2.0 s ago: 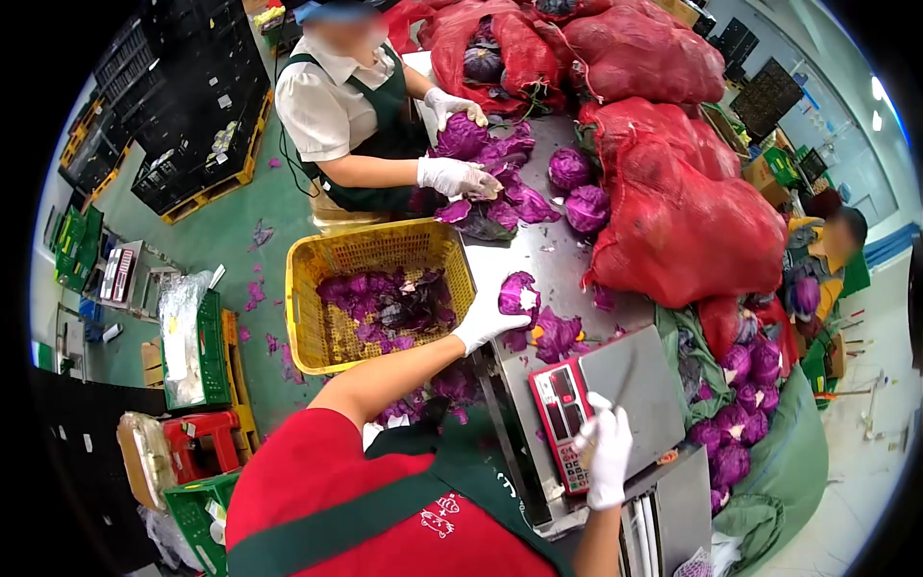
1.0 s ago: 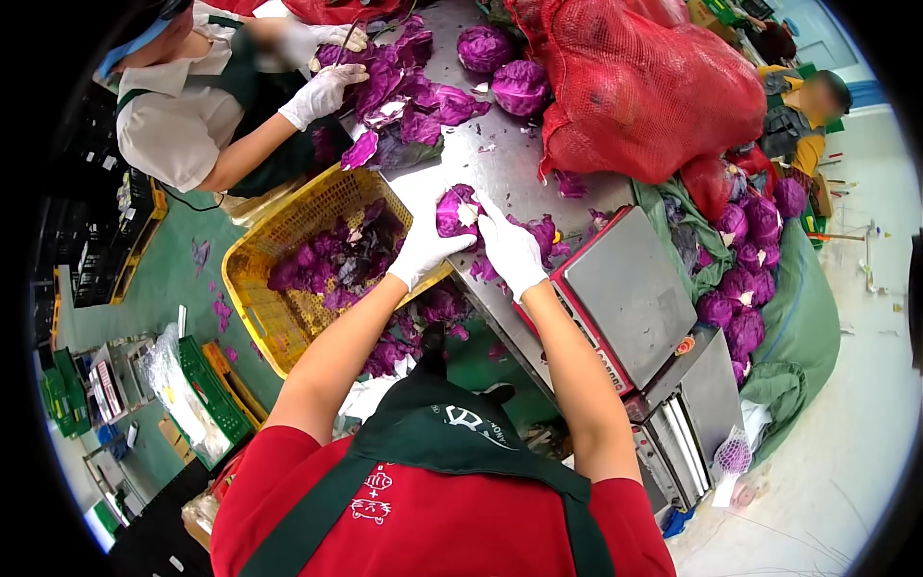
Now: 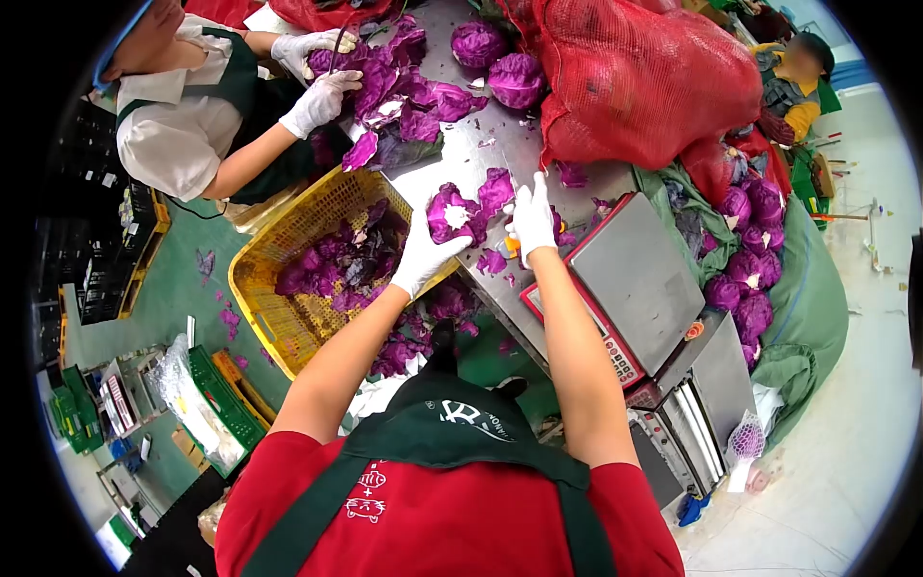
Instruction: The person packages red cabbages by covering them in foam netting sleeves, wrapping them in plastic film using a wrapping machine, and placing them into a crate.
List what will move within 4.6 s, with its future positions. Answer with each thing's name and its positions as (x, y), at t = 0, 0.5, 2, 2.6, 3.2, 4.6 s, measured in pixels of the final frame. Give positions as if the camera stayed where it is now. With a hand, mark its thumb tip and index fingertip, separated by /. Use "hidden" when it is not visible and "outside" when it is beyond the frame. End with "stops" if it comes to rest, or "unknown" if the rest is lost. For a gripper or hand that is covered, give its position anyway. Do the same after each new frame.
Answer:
knife: hidden hidden (499, 205) (525, 195) (487, 193) (497, 198)
left hand: (469, 241)/(434, 191) (470, 243)/(429, 198) (482, 247)/(432, 208) (470, 237)/(433, 194) (482, 230)/(442, 185) (482, 232)/(452, 184)
right hand: (526, 190)/(530, 180) (476, 231)/(484, 213) (479, 217)/(498, 212) (509, 217)/(518, 212) (492, 218)/(501, 215) (495, 220)/(505, 218)

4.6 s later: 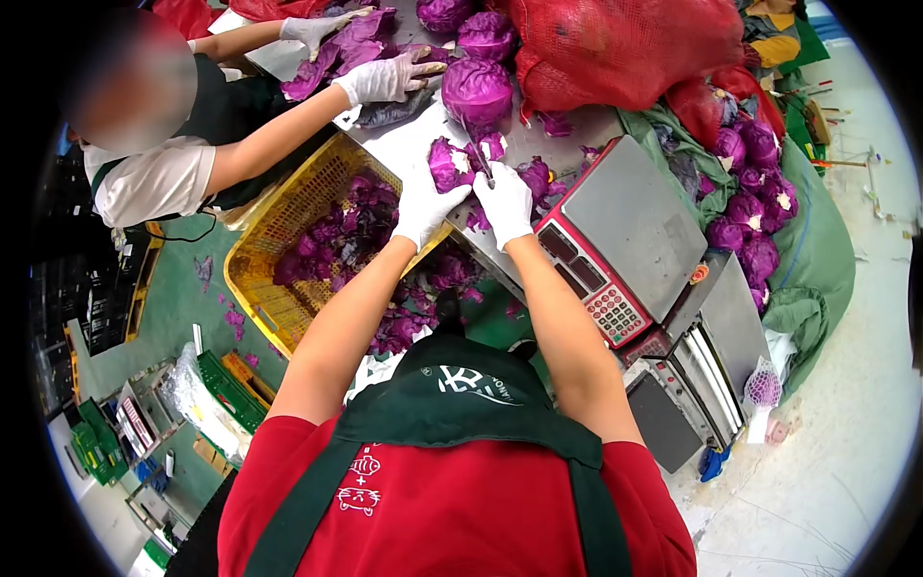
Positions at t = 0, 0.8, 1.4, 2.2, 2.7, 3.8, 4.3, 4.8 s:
small red cabbage: (450, 164) (448, 164) (436, 164) (343, 199) (369, 200) (397, 211) (375, 204) (662, 229)
knife: (479, 153) (489, 151) (498, 166) (519, 108) (468, 156) (455, 172) (480, 160) (768, 413)
left hand: (467, 188)/(431, 145) (469, 189)/(433, 145) (462, 159)/(395, 150) (322, 198)/(354, 180) (348, 198)/(387, 178) (375, 212)/(375, 180) (332, 199)/(397, 177) (661, 247)/(671, 189)
right hand: (479, 175)/(490, 173) (483, 169)/(490, 163) (479, 183)/(489, 183) (475, 142)/(487, 123) (450, 200)/(447, 186) (444, 217)/(449, 181) (494, 225)/(487, 199) (748, 421)/(769, 410)

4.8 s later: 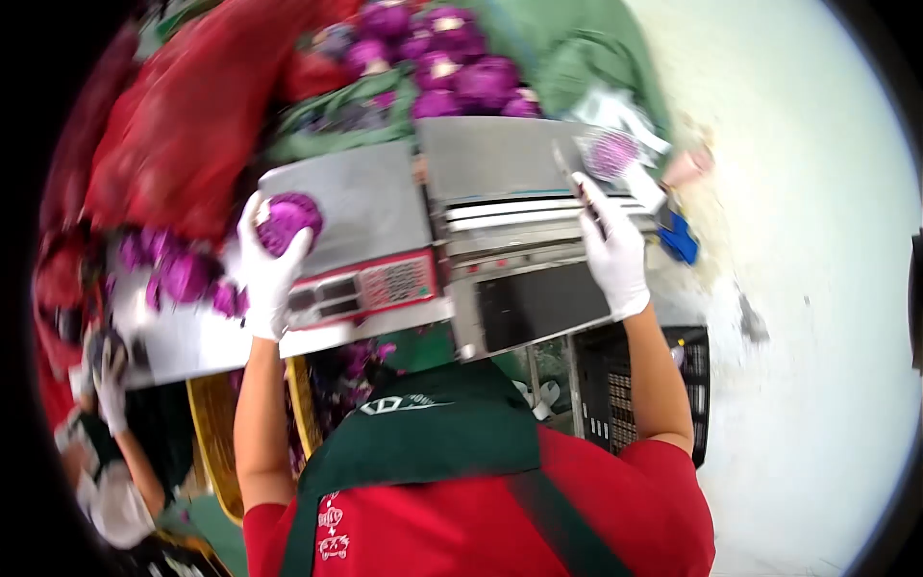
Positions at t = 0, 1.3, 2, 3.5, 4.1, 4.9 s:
small red cabbage: (290, 222) (316, 206) (316, 206) (316, 206) (360, 290) (558, 238)
knife: (575, 188) (648, 226) stops
white foam net sleeve: hidden (692, 110) (576, 222) (292, 210) (343, 273) (554, 230)
left hand: (301, 233)/(260, 198) (390, 200)/(365, 185) (547, 234)/(534, 228) (244, 249)/(249, 254) (284, 275)/(311, 245) (540, 275)/(525, 238)
right hand: (585, 214)/(585, 180) (711, 129)/(709, 123) (575, 164)/(556, 163) (324, 141)/(335, 142) (371, 207)/(351, 221) (572, 193)/(525, 213)

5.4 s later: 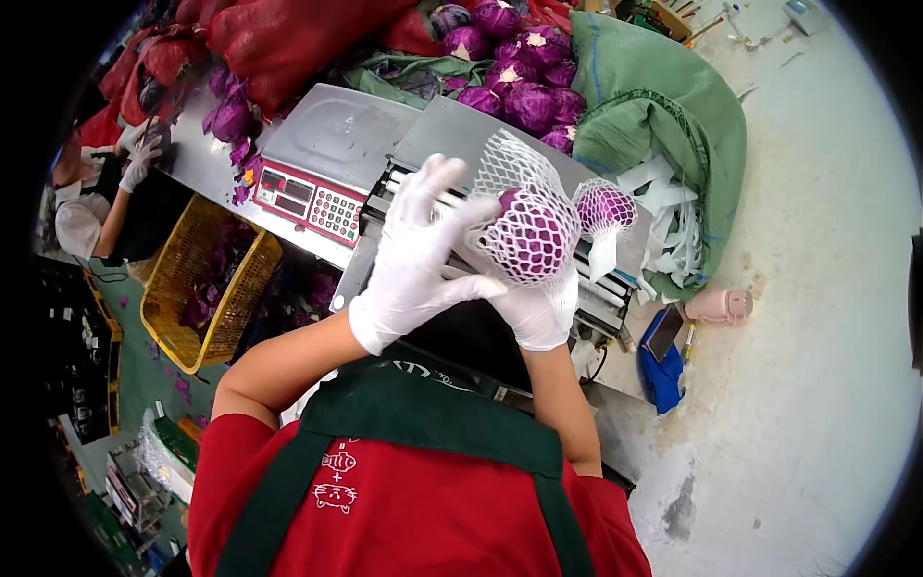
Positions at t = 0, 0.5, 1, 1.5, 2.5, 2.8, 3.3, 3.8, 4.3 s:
small red cabbage: (528, 235) (537, 187) (511, 139) (482, 141) (518, 175) stops
white foam net sleeve: (524, 216) (534, 177) (515, 139) (481, 138) (520, 187) stops
red cabbage in foam netting: (604, 211) (604, 211) (604, 211) (604, 211) (575, 209) stops
left hand: (493, 266)/(477, 222) (403, 93)/(397, 81) (499, 96)/(537, 119) (481, 107)/(518, 117) (526, 145)/(521, 139) (451, 121)/(449, 110) (328, 164)/(334, 154) (336, 167)/(341, 154) (386, 186)/(403, 167)
right hand: (564, 221)/(515, 196) (579, 188)/(547, 161) (592, 168)/(606, 150) (587, 152)/(591, 141) (614, 191)/(613, 185) (717, 268)/(725, 236) (574, 325)/(575, 293) (644, 371)/(653, 345) (721, 394)/(736, 370)

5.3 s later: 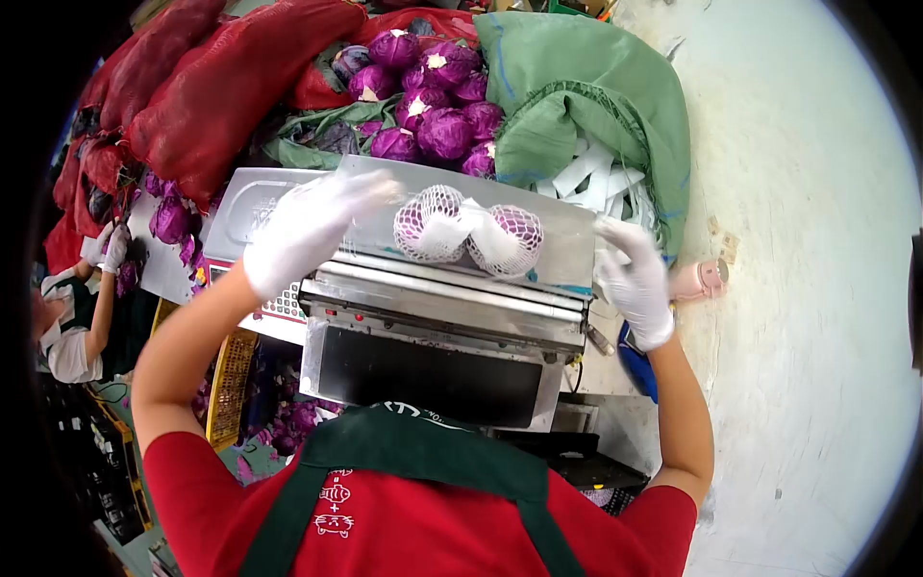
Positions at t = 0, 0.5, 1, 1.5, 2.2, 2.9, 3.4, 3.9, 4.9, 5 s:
small red cabbage: (433, 225) (434, 207) (427, 219) (415, 214) (396, 376) (412, 424) (359, 474) (429, 547) hidden hidden
white foam net sleeve: (436, 226) (434, 207) (427, 219) (417, 216) (399, 375) (412, 424) (359, 474) (429, 547) hidden hidden
red cabbage in foam netting: (506, 241) (504, 218) (498, 241) (509, 231) (459, 400) (477, 436) (438, 498) (449, 539) (529, 501) (555, 509)
clear plastic film: (483, 231) (468, 216) (453, 233) (456, 227) (425, 386) (436, 431) (399, 490) (436, 545) (530, 503) (550, 512)
left hand: (352, 216)/(383, 201) (420, 206)/(431, 185) (380, 200)/(386, 143) (414, 249)/(431, 184) (358, 366)/(375, 382) (342, 415)/(345, 421) (402, 441)/(407, 427) (472, 523)/(492, 502) (439, 482)/(441, 471) (418, 476)/(421, 462)
right hand: (603, 253)/(596, 234) (519, 233)/(527, 193) (541, 236)/(546, 195) (491, 271)/(505, 217) (514, 405)/(481, 412) (515, 439)/(511, 450) (416, 472)/(400, 455) outside/(490, 532) (548, 500)/(558, 490) (573, 504)/(576, 495)

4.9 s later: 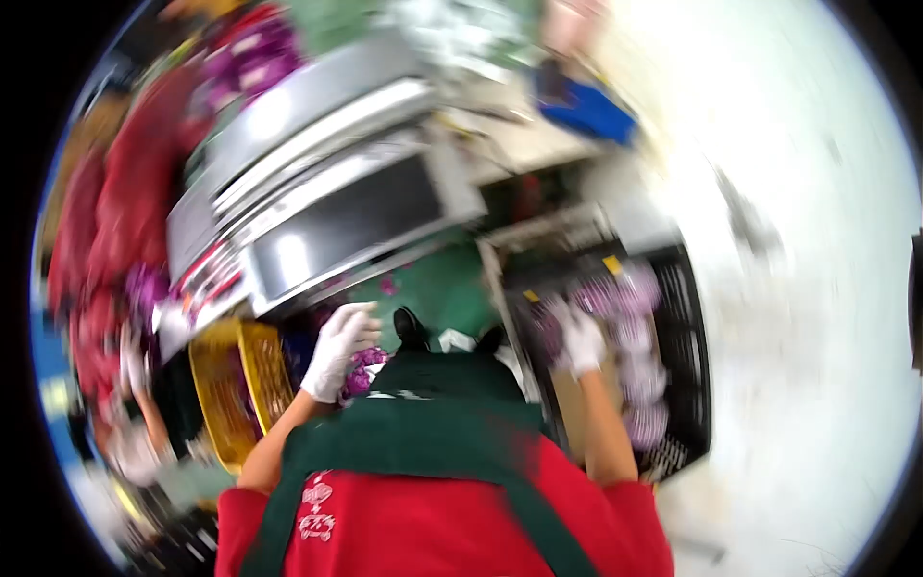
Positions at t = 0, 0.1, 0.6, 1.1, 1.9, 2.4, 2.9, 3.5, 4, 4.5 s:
red cabbage in foam netting: (548, 329) (567, 318) hidden hidden hidden hidden hidden hidden hidden hidden
large red cabbage: (153, 286) (153, 286) (153, 286) (157, 283) (175, 212) stops
white foam net sleeve: hidden hidden hidden hidden hidden hidden (442, 35) (270, 114) (236, 220) (181, 265)
left hand: (364, 314)/(373, 307) (331, 312)/(340, 302) (160, 289)/(151, 297) (147, 271)/(141, 289) (154, 216)/(163, 213) (162, 210)/(160, 219) (169, 196)/(152, 197) (237, 144)/(230, 138) (192, 191)/(199, 181) (153, 237)/(147, 232)
right hand: (565, 317)/(575, 302) (582, 301)/(582, 288) (483, 195)/(489, 194) (457, 132)/(461, 139) (482, 198)/(478, 204) (496, 83)/(495, 85) (432, 22)/(440, 17) (281, 90)/(285, 90) (212, 190)/(223, 201) (174, 227)/(176, 222)

